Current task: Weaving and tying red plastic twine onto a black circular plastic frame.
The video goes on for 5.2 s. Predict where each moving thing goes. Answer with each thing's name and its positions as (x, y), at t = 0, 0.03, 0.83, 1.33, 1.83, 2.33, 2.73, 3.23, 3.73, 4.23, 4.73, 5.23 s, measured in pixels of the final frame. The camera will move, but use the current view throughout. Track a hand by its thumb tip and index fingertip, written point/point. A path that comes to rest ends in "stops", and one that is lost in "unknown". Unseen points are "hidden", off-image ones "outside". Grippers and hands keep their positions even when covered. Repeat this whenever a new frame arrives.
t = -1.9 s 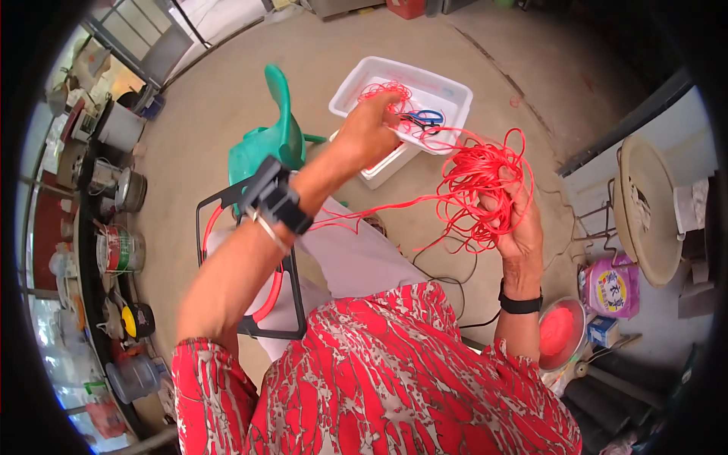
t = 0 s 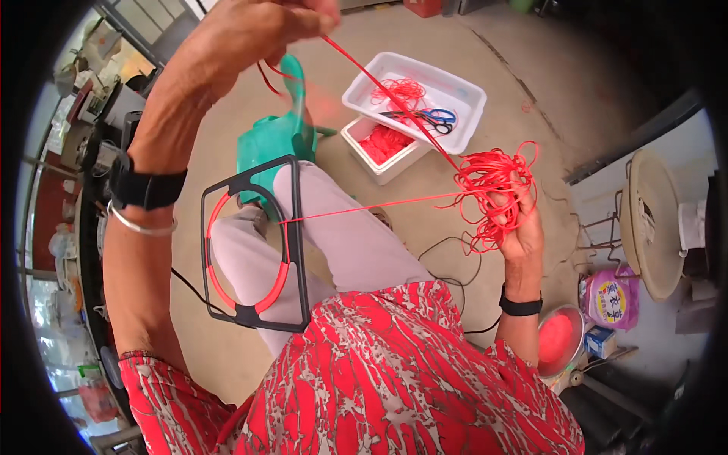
tangled bundle of red plastic twine: (494, 191) (494, 191) (496, 184) (495, 189) (491, 195) (486, 193) (484, 206) (488, 212) (480, 209) (478, 212) (470, 217) (469, 212)
left hand: (331, 22)/(333, 25) (328, 12)/(329, 14) (479, 188)/(477, 194) (488, 198)/(483, 202) (475, 196)/(476, 207) (494, 203)/(479, 209) (476, 192)/(481, 199) (480, 192)/(479, 197) (467, 182)/(466, 180) (450, 212)/(459, 195) (424, 221)/(429, 209) (409, 185)/(413, 183)
right hand: (519, 175)/(502, 162) (520, 175)/(502, 161) (515, 192)/(505, 167) (534, 183)/(506, 177) (500, 216)/(495, 190) (492, 207)/(500, 191) (495, 210)/(495, 188) (508, 205)/(500, 192) (508, 207)/(500, 196) (510, 201)/(499, 194) (510, 201)/(504, 203) (511, 200)/(503, 200)

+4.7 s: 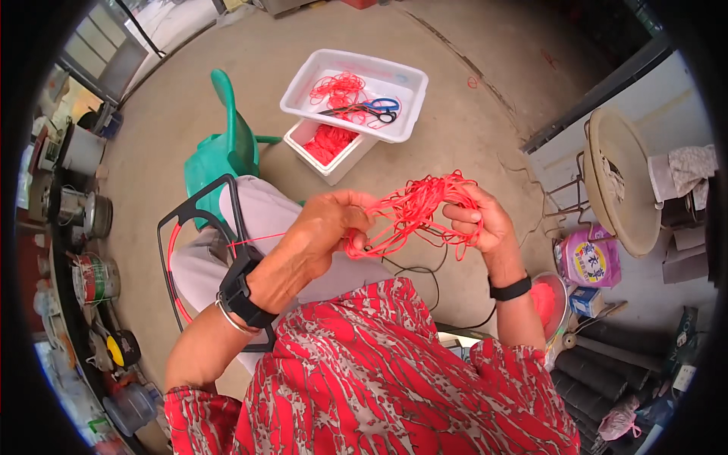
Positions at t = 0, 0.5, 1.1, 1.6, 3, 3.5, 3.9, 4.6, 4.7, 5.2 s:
tangled bundle of red plastic twine: (421, 207) (420, 202) (437, 209) (426, 202) (418, 198) (414, 185) (415, 178) (428, 179) (432, 181) (441, 199)
left hand: (371, 219)/(375, 206) (350, 185)/(355, 181) (439, 216)/(437, 209) (416, 182)/(426, 184) (414, 183)/(420, 189) (414, 190)/(416, 184) (414, 177)/(417, 173) (407, 179)/(416, 168) (405, 171)/(417, 162) (422, 177)/(441, 172)
right hand: (463, 183)/(456, 186) (463, 182)/(455, 183) (465, 190)/(448, 182) (481, 199)/(468, 176) (441, 196)/(440, 198) (435, 191)/(429, 189) (438, 187)/(429, 188) (441, 190)/(431, 189) (438, 192)/(428, 191) (433, 212)/(422, 209)

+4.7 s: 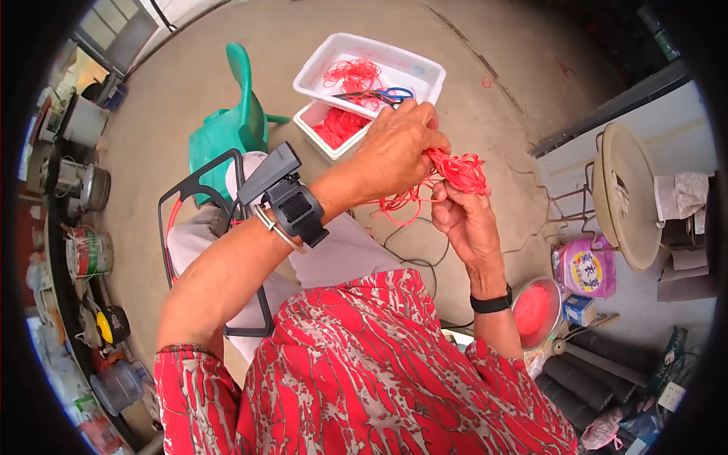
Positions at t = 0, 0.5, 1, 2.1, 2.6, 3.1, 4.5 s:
tangled bundle of red plastic twine: (452, 174) (458, 193) (459, 208) (464, 187) (470, 183) (475, 193) (473, 211)
left hand: (425, 161)/(438, 153) (442, 169)/(463, 166) (465, 187)/(492, 181) (425, 189)/(433, 184) (426, 203)/(453, 190) (461, 187)/(457, 189) (443, 208)/(440, 201)
right hand: (456, 186)/(446, 183) (448, 205)/(436, 201) (478, 194)/(463, 180) (477, 182)/(466, 168) (468, 196)/(471, 169) (467, 207)/(466, 184) (476, 213)/(467, 186)

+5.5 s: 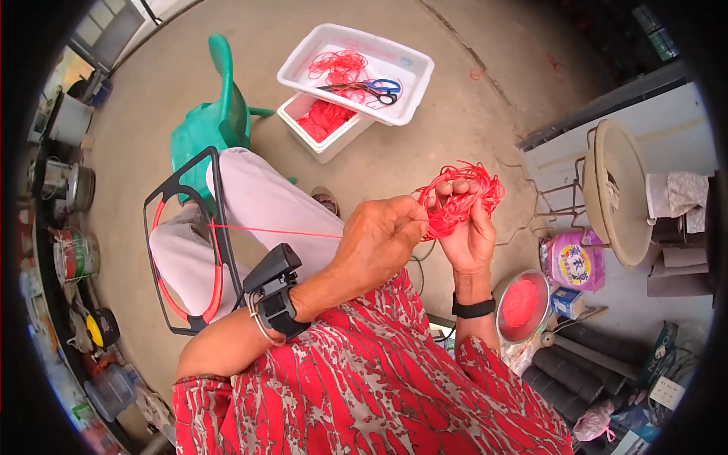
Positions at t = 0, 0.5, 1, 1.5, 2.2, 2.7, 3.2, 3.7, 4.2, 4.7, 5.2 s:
tangled bundle of red plastic twine: (460, 200) (465, 200) (467, 202) (458, 199) (454, 209) (456, 206) (460, 209) (443, 213) (442, 214) (449, 218) (463, 218)
left hand: (421, 223)/(420, 227) (432, 223)/(429, 217) (428, 224)/(424, 218) (421, 215)/(418, 214) (429, 201)/(429, 203) (431, 206)/(433, 192) (436, 216)/(437, 217) (428, 206)/(430, 209) (424, 209)/(426, 212) (424, 210)/(426, 212) (431, 227)/(437, 220)
right hand: (484, 197)/(473, 189) (464, 226)/(469, 194) (453, 229)/(459, 196) (443, 213)/(442, 194) (450, 220)/(449, 196) (447, 220)/(443, 198) (449, 225)/(445, 200) (443, 224)/(431, 199) (443, 213)/(435, 199) (445, 225)/(442, 202) (453, 223)/(454, 202)

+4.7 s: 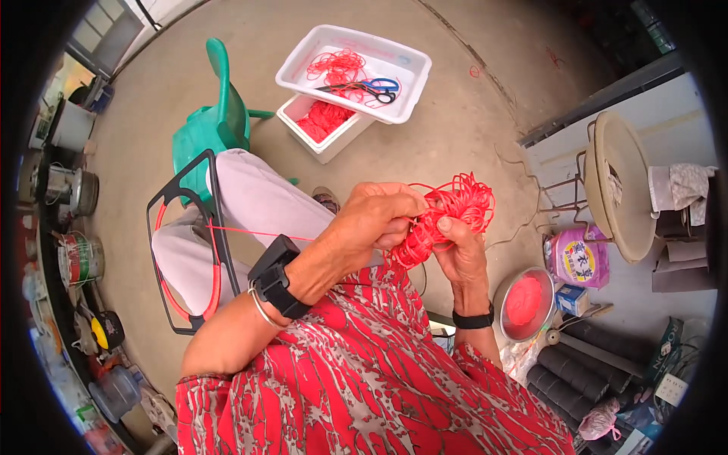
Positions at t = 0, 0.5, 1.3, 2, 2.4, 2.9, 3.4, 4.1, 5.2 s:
tangled bundle of red plastic twine: (446, 214) (460, 214) (455, 220) (445, 222) (440, 221) (441, 230) (448, 223) (428, 216) (413, 238)
left hand: (420, 206)/(422, 208) (428, 223)/(434, 215) (419, 235)/(423, 232) (415, 230)/(417, 225) (418, 226)/(421, 220) (415, 228)/(417, 228) (423, 231)/(428, 227) (414, 215)/(419, 222) (406, 235)/(402, 237)
right hand: (442, 221)/(439, 198) (451, 219)/(452, 198) (438, 229)/(441, 215) (438, 230)/(432, 212) (445, 230)/(437, 203) (439, 234)/(433, 211) (440, 236)/(438, 211) (447, 249)/(446, 265) (421, 242)/(418, 238)

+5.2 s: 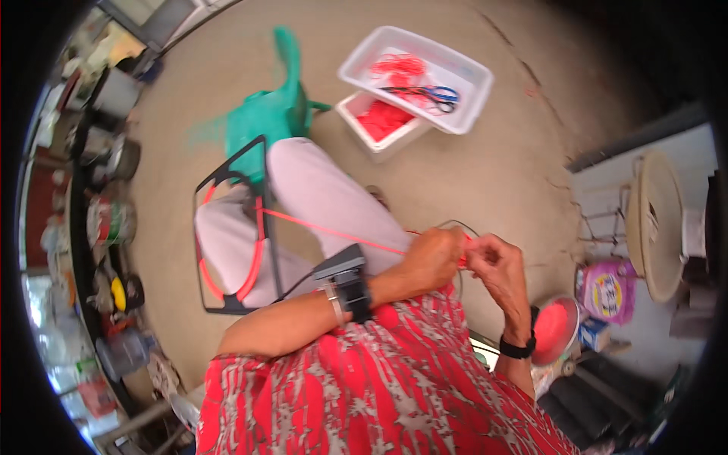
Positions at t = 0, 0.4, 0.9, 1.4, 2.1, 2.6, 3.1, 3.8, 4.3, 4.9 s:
tangled bundle of red plastic twine: (464, 250) (461, 254) (459, 245) (447, 239) (458, 236) (451, 244) (441, 249) (416, 246) (417, 251) (413, 262)
left hand: (458, 246)/(453, 248) (453, 253)/(448, 252) (443, 246)/(442, 242) (427, 216)/(423, 218) (451, 241)/(444, 226) (442, 253)/(430, 246) (421, 260)/(415, 259) (395, 261)/(389, 259) (404, 262)/(404, 259) (405, 271)/(408, 268)
right hand: (471, 255)/(469, 251) (469, 255)/(468, 256) (478, 244)/(473, 246) (483, 241)/(479, 243) (492, 243)/(485, 243) (489, 237)/(485, 236) (481, 234)/(478, 233) (476, 240)/(472, 224) (471, 251)/(469, 238) (436, 212)/(436, 212)

